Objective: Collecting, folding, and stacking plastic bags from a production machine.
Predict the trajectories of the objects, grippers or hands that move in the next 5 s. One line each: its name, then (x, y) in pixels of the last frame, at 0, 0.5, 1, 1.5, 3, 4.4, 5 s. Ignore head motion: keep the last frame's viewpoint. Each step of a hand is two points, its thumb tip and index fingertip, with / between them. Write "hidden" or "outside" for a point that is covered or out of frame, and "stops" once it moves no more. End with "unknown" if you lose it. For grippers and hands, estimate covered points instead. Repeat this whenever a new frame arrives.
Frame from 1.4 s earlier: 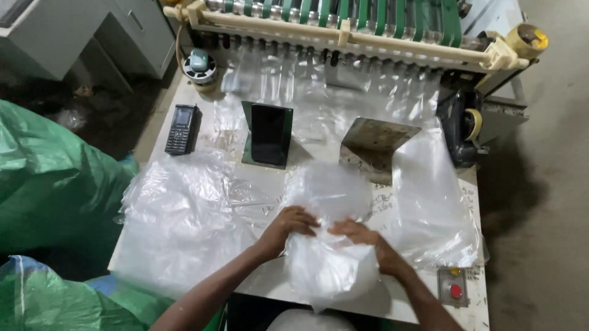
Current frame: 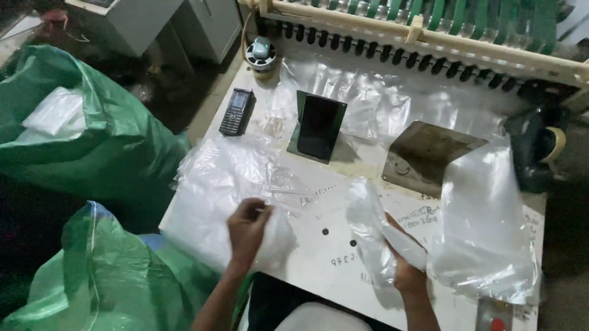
folded bundle of clear plastic bags: (379, 234) (413, 248) (404, 235) (351, 259) (405, 236) (376, 207) (369, 203)
single clear plastic bag: (270, 230) (335, 235) (347, 244) (356, 249) (400, 244) (388, 225) (375, 206)
left hand: (272, 211)/(267, 205) (328, 212)/(326, 213) (322, 192)/(351, 211) (334, 245)/(338, 238) (375, 225)/(360, 220) (412, 302)/(421, 296) (350, 189)/(354, 172)
right hand: (384, 239)/(387, 217) (425, 253)/(436, 248) (419, 278)/(402, 240) (375, 267)/(372, 250) (416, 244)/(415, 231) (399, 227)/(406, 208) (440, 191)/(448, 176)

